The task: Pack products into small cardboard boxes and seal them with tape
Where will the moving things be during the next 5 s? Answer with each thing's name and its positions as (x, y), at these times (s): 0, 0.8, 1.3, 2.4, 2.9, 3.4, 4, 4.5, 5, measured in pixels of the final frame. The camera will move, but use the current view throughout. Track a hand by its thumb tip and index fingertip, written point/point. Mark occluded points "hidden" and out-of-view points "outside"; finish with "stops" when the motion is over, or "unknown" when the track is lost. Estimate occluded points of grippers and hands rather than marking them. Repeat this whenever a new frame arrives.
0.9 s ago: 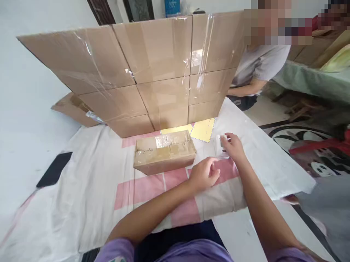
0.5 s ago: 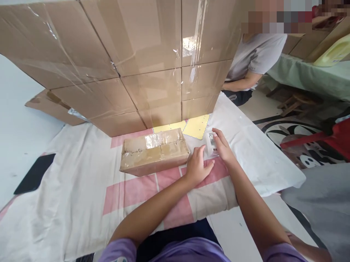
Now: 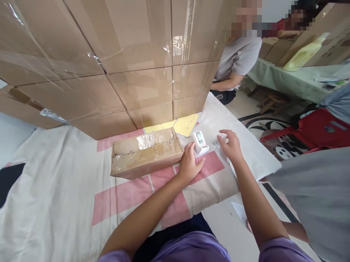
left hand: (202, 158)/(197, 142) (199, 160)/(197, 145) (199, 160)/(197, 145) (206, 152)/(197, 131) (203, 153)/(201, 136) (204, 151)/(197, 132) (204, 150)/(197, 132) (203, 151)/(197, 132) (191, 176)/(192, 163)
right hand: (218, 137)/(218, 133) (209, 139)/(209, 142) (205, 142)/(205, 146) (203, 144)/(207, 145) (205, 145)/(206, 146) (205, 152)/(207, 155) (205, 152)/(205, 157) (205, 155)/(205, 159) (198, 167)/(194, 168)

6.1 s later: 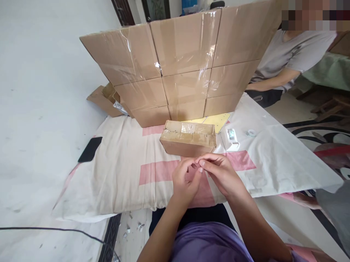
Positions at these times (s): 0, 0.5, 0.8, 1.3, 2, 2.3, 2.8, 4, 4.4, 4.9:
taped brown cardboard box: (188, 138) (188, 138) (188, 138) (188, 138) (187, 139) (187, 140) (187, 141) (195, 141) (212, 152) (212, 152)
piece of clear tape: (197, 164) (193, 160) (198, 155) (202, 147) (201, 136) (200, 134) (200, 135) hidden hidden hidden
left hand: (199, 170)/(199, 162) (195, 162)/(198, 166) (199, 159)/(203, 162) (200, 151)/(204, 157) (194, 146)/(193, 140) (203, 145)/(200, 137) (201, 143)/(199, 137) (208, 140)/(201, 134) (125, 121)/(127, 123) (110, 110)/(111, 115)
right hand: (198, 162)/(197, 163) (192, 155)/(192, 156) (199, 150)/(198, 154) (217, 135)/(214, 135) (201, 129)/(201, 133) (200, 129)/(200, 133) (201, 129)/(200, 133) (200, 130)/(203, 124) unknown

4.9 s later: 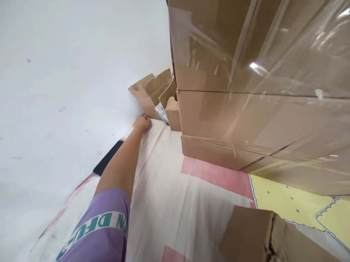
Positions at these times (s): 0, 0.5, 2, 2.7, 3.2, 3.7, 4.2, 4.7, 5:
taped brown cardboard box: (279, 242) hidden hidden outside outside hidden hidden hidden hidden
small white sticker: (145, 116) (147, 203) outside outside outside outside outside outside outside
left hand: (151, 110)/(149, 116) (147, 213)/(138, 195) unknown

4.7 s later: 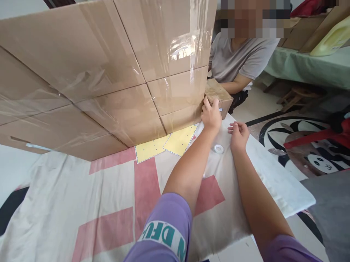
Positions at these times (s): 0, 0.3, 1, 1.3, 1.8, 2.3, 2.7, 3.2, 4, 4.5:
taped brown cardboard box: (218, 98) (219, 98) (179, 123) hidden hidden hidden hidden hidden hidden hidden
brown cardboard box with notched flaps: (16, 140) (16, 140) (16, 140) (16, 140) (7, 134) outside outside (54, 224) (103, 212) (106, 210)
white and red snack packet: (37, 147) (37, 147) (37, 147) (37, 147) (37, 144) (28, 144) outside (109, 211) (182, 209) hidden
left hand: (216, 109)/(216, 100) (216, 111)/(216, 100) (31, 194)/(32, 194) (19, 166)/(1, 162) (15, 143)/(18, 142) outside/(1, 162) outside outside (23, 244)/(33, 238) (31, 251)/(42, 243)

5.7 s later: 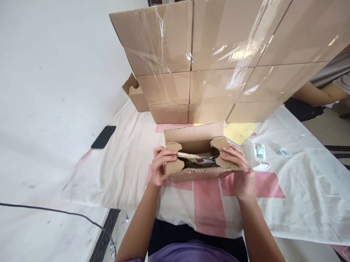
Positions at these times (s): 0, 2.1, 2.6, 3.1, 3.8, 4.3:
brown cardboard box with notched flaps: (198, 156) (201, 153) (201, 153) (201, 153) (205, 147) (204, 148)

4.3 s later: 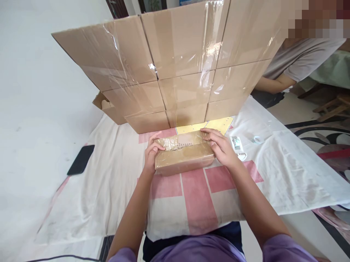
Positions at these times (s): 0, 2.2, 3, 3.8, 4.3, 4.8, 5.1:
white tape dispenser: (238, 147) (227, 150) stops
left hand: (157, 146)/(164, 151) (240, 198)/(245, 186) (239, 173)/(225, 154) (234, 154)/(229, 157) (237, 153)/(231, 157) (238, 158)/(232, 163) (238, 160)/(232, 164)
right hand: (209, 141)/(203, 142) (232, 129)/(219, 140) stops

